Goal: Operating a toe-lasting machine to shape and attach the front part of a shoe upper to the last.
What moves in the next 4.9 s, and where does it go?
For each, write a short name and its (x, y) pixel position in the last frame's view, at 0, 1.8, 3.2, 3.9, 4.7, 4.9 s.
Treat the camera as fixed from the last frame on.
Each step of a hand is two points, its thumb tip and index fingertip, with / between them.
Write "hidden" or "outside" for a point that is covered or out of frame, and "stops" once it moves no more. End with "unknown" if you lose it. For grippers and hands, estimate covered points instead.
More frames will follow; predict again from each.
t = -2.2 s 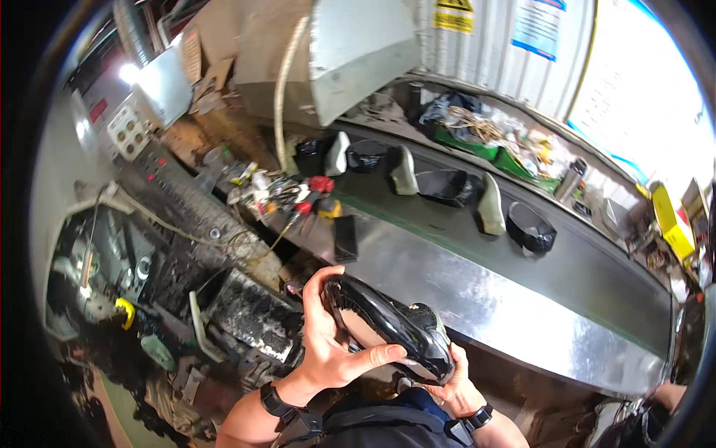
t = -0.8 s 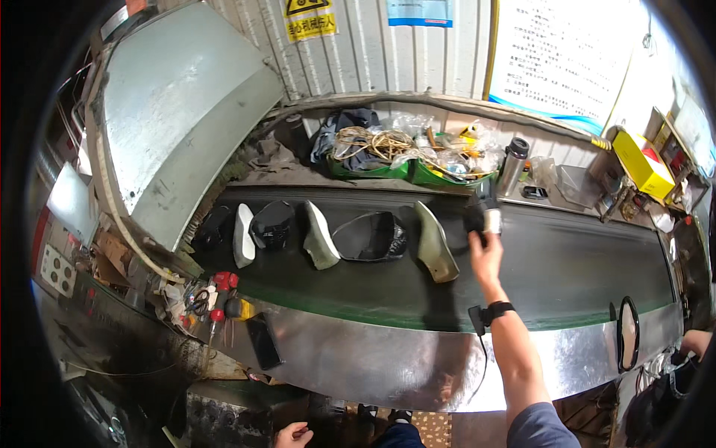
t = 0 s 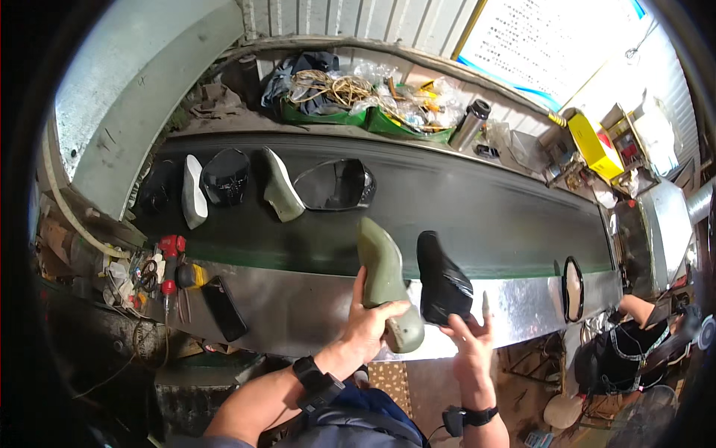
glossy black shoe upper: (444, 280) (447, 353) (384, 413) outside (462, 375) (462, 379)
green shoe last: (386, 286) (360, 301) stops
glossy black shoe upper: (225, 177) (271, 177) (296, 187) (296, 187) (296, 187) (310, 185)
left hand: (406, 307)/(369, 270) (266, 203)/(260, 190) (405, 353)/(420, 361) (353, 409)/(360, 394) (306, 223)/(293, 186) (310, 223)/(300, 216)
right hand: (454, 320)/(478, 294) (476, 395)/(493, 378) (413, 410)/(437, 376) (369, 424)/(373, 399) (460, 407)/(475, 385) (464, 421)/(482, 399)

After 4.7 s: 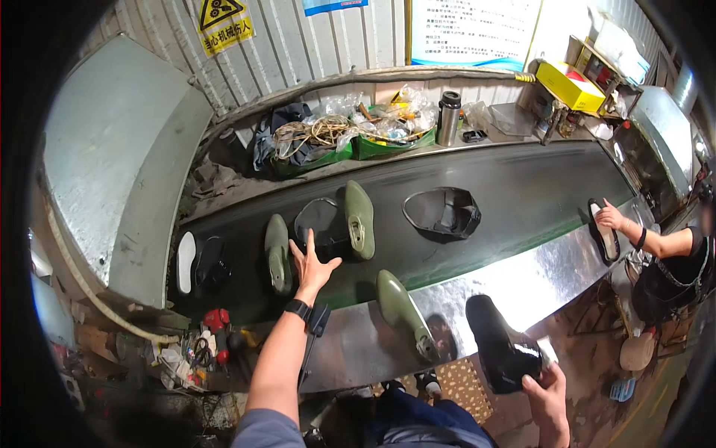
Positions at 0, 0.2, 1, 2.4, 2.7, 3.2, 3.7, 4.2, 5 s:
glossy black shoe upper: (503, 345) (516, 357) (487, 332) (419, 350) (394, 382) outside hidden hidden outside
green shoe last: (404, 315) (404, 315) (404, 315) (436, 371) (428, 392) outside outside outside outside
glossy black shoe upper: (321, 227) (326, 224) (318, 227) (356, 238) stops
left hand: (334, 259)/(311, 230) (338, 257)/(326, 254) (333, 307)/(313, 278) (395, 314)/(376, 314) (359, 339)/(346, 340) outside unknown
right hand: (524, 380)/(533, 355) (533, 393)/(545, 367) (511, 353)/(515, 335) (434, 390)/(445, 355) (444, 404)/(437, 357) outside outside outside outside

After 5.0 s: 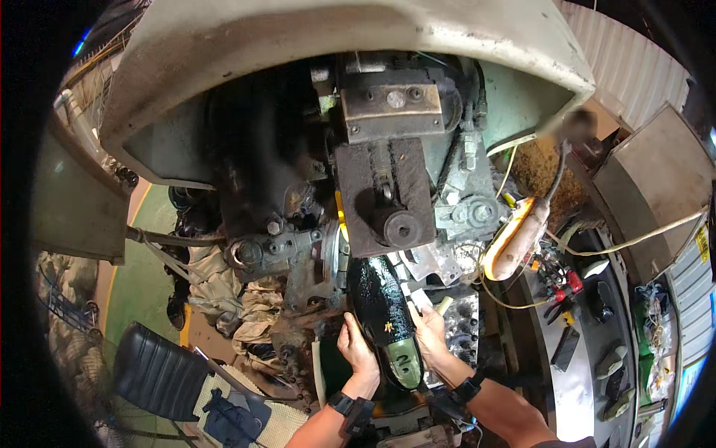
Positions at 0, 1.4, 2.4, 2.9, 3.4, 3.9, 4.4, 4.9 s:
glossy black shoe upper: (613, 436) (613, 436) (613, 436) (613, 436) (613, 436) (613, 436) outside outside
black shoe on last with pale insole: hidden (344, 412) (358, 432) outside hidden outside hidden hidden
left hand: (345, 315)/(362, 321) (312, 401)/(313, 398) (360, 432)/(355, 411) outside/(419, 415) (579, 433)/(587, 411) (561, 444)/(564, 434) (548, 411)/(550, 405) (566, 409)/(569, 400)
right hand: (409, 305)/(404, 295) (463, 364)/(467, 358) (511, 335)/(508, 331) (504, 431)/(457, 428) outside/(526, 446) outside outside unknown

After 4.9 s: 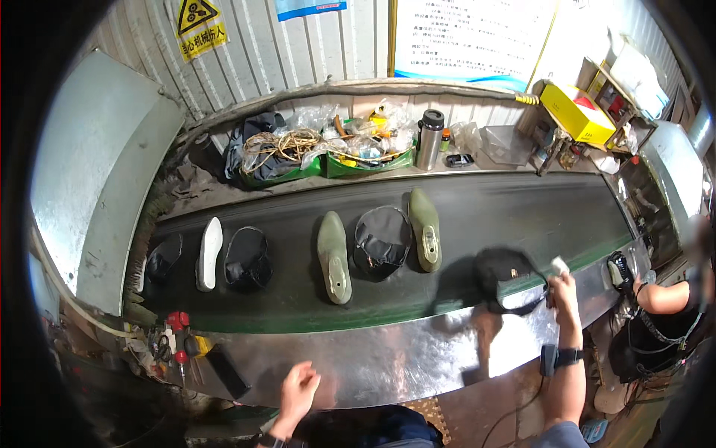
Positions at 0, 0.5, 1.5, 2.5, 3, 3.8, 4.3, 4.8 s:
glossy black shoe upper: (510, 280) (515, 319) hidden hidden hidden hidden hidden hidden
green shoe last: (424, 230) (424, 230) (437, 230) (459, 350) stops
glossy black shoe upper: (381, 241) (390, 242) (517, 328) stops
green shoe last: (333, 256) (342, 251) (417, 341) (430, 351) stops
glossy black shoe upper: (247, 259) (247, 259) (247, 259) (378, 362) (395, 365) (339, 392) (319, 358) (339, 330)
green shoe last: (209, 253) (209, 253) (209, 253) (209, 253) (256, 303) (275, 411) hidden hidden
left hand: (318, 379)/(310, 366) (357, 289)/(336, 258) (440, 374)/(406, 349) (265, 278)/(250, 262) (258, 340)/(259, 324) (268, 432)/(281, 430) (235, 411)/(267, 404) (249, 410)/(272, 414)
right hand: (549, 276)/(550, 271) (393, 279)/(398, 256) (437, 272)/(460, 249) (388, 392)/(404, 373) (399, 409)/(404, 389) outside/(334, 446) outside/(287, 431) (285, 430)/(285, 401)

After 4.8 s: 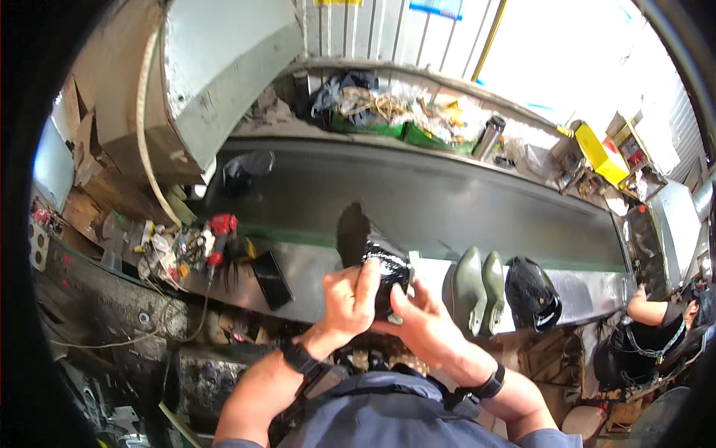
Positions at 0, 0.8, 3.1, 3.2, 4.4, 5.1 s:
glossy black shoe upper: (384, 267) (376, 298) outside outside outside outside
green shoe last: hidden (401, 331) outside stops
left hand: (373, 261)/(380, 278) (360, 264)/(354, 270) outside outside outside outside
right hand: (396, 290)/(389, 273) (399, 361)/(397, 343) (162, 446)/(164, 444) (160, 445)/(162, 443) (156, 435)/(161, 438) (167, 439)/(176, 447)

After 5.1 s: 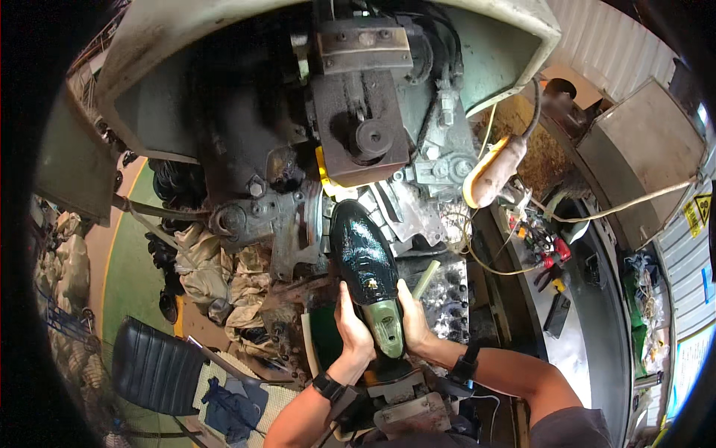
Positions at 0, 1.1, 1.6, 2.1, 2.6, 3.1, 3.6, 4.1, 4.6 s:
glossy black shoe upper: hidden hidden hidden hidden (389, 442) (565, 432) (614, 429) outside hidden
green shoe last: hidden hidden hidden hidden (395, 447) (551, 447) (612, 427) hidden hidden
glossy black shoe upper: (364, 258) (375, 274) stops
left hand: (338, 282)/(366, 271) (296, 383)/(296, 379) (362, 375)/(363, 363) (367, 395)/(360, 373) (371, 435)/(378, 384) (557, 443)/(577, 390) (565, 398)/(570, 384) (538, 391)/(533, 380) (469, 419)/(464, 408)
right hand: (405, 278)/(378, 284) (491, 327)/(492, 328) (486, 346)/(488, 348) (500, 324)/(497, 324) (425, 437)/(411, 396) (568, 426)/(574, 396) (620, 443)/(625, 443) (606, 394)/(609, 393) (431, 371)/(441, 331)

